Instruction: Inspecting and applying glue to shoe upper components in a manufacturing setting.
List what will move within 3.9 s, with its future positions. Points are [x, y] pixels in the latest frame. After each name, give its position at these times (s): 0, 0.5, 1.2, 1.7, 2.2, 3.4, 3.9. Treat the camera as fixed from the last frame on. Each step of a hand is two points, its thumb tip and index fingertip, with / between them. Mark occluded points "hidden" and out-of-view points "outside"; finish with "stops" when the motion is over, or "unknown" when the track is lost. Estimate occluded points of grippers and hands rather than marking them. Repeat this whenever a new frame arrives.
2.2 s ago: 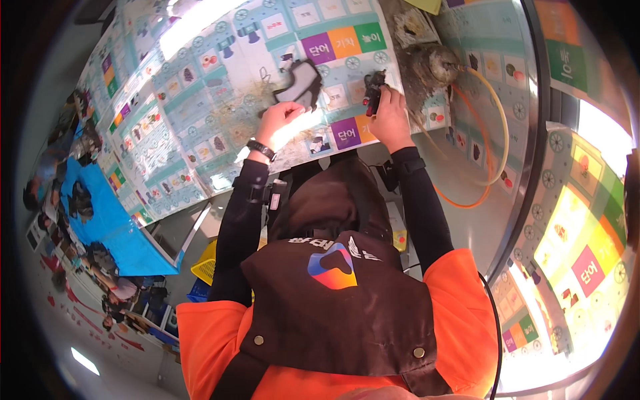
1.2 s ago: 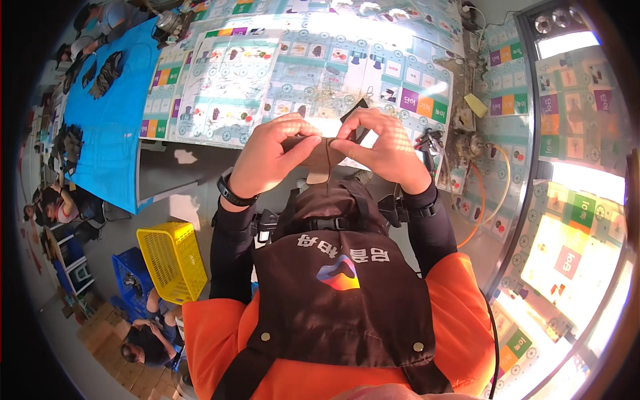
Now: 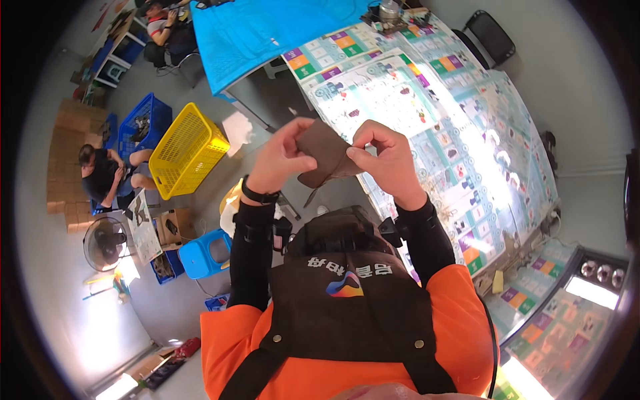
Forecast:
brown shoe upper piece with black-edged lining: [326, 152] [273, 128] [194, 144] [182, 157] [193, 97] [158, 86] [152, 87]
left hand: [323, 164]/[325, 129] [285, 143]/[269, 122] [205, 156]/[198, 143] [193, 159]/[185, 153] [202, 98]/[197, 96] [162, 89]/[162, 85] [158, 90]/[157, 86]
right hand: [352, 151]/[359, 152] [296, 127]/[303, 126] [208, 143]/[215, 138] [191, 147]/[196, 145] [203, 88]/[208, 83] [164, 84]/[168, 77] [155, 83]/[159, 78]

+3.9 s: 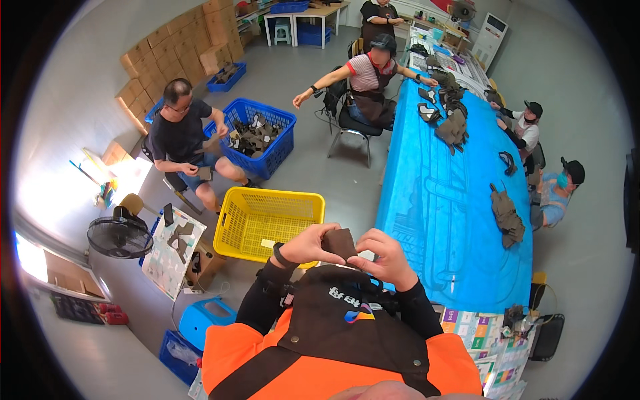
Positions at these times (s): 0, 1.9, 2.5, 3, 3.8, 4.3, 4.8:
brown shoe upper piece with black-edged lining: [339, 243] [328, 218] [328, 218] [322, 219] [325, 233] [263, 125] hidden
left hand: [343, 262]/[343, 244] [335, 232]/[337, 208] [338, 236]/[336, 217] [332, 238]/[330, 218] [326, 244]/[318, 239] [243, 151]/[239, 152] [280, 296]/[280, 298]
right hand: [352, 258]/[361, 255] [364, 216]/[355, 224] [341, 229]/[348, 230] [341, 227]/[342, 231] [386, 229]/[387, 223] [398, 243]/[397, 241] [385, 253]/[386, 254]

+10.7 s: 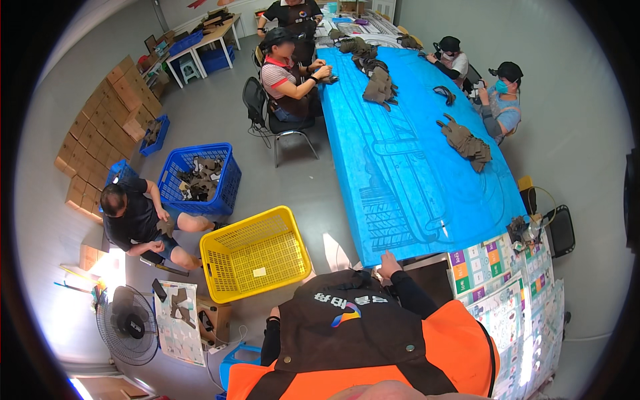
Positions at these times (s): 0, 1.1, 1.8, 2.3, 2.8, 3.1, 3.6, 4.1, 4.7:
left hand: [286, 306]/[286, 304] [290, 306]/[289, 302] [291, 316]/[290, 312] [293, 310]/[297, 308] [295, 306]/[300, 307] [297, 307]/[301, 307] [301, 304]/[305, 306] [306, 308]/[309, 310] [304, 301]/[306, 309]
right hand: [376, 270]/[382, 257] [376, 270]/[381, 257] [374, 268]/[380, 255] [383, 268]/[385, 254] [385, 267]/[387, 254] [386, 265]/[388, 252] [389, 264]/[394, 250] [392, 265]/[396, 251] [396, 263]/[398, 251]

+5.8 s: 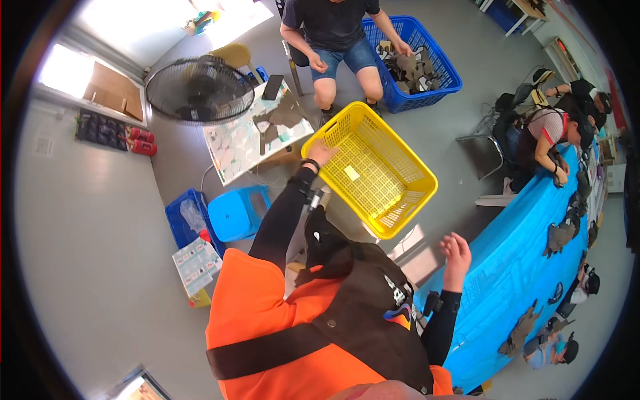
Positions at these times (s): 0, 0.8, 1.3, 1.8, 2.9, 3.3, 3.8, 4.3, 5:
brown shoe upper piece with long strap: [287, 111] [288, 100] [292, 22] outside outside outside outside outside [279, 105]
left hand: [339, 147]/[326, 141] [293, 102]/[293, 104] [278, 70]/[293, 62] [282, 63]/[307, 56] [290, 74]/[304, 61] [292, 75]/[307, 64] [293, 76]/[313, 68] [301, 80]/[313, 75] [284, 134]/[280, 134]
right hand: [453, 239]/[451, 234] [441, 230]/[440, 228] [435, 201]/[434, 199] [435, 206]/[433, 204] [429, 208]/[428, 205] [427, 208]/[426, 205] [427, 206]/[425, 205] [426, 208]/[424, 204] [419, 247]/[417, 248]

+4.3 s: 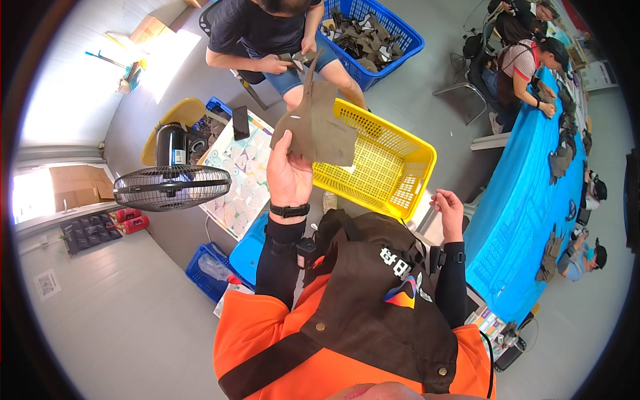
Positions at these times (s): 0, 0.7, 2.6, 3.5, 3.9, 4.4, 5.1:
brown shoe upper piece with long strap: [315, 128] [269, 159] [261, 167] stops
left hand: [286, 133]/[295, 119] [271, 163]/[267, 163] [304, 204]/[306, 204] [317, 153]/[350, 158] outside/[537, 396] [436, 399]/[462, 374] [303, 244]/[300, 248]
right hand: [439, 195]/[436, 191] [439, 223]/[438, 224] [426, 223]/[425, 225] [429, 220]/[428, 224] [429, 215]/[429, 217] [427, 225]/[427, 228] [425, 225]/[423, 228]

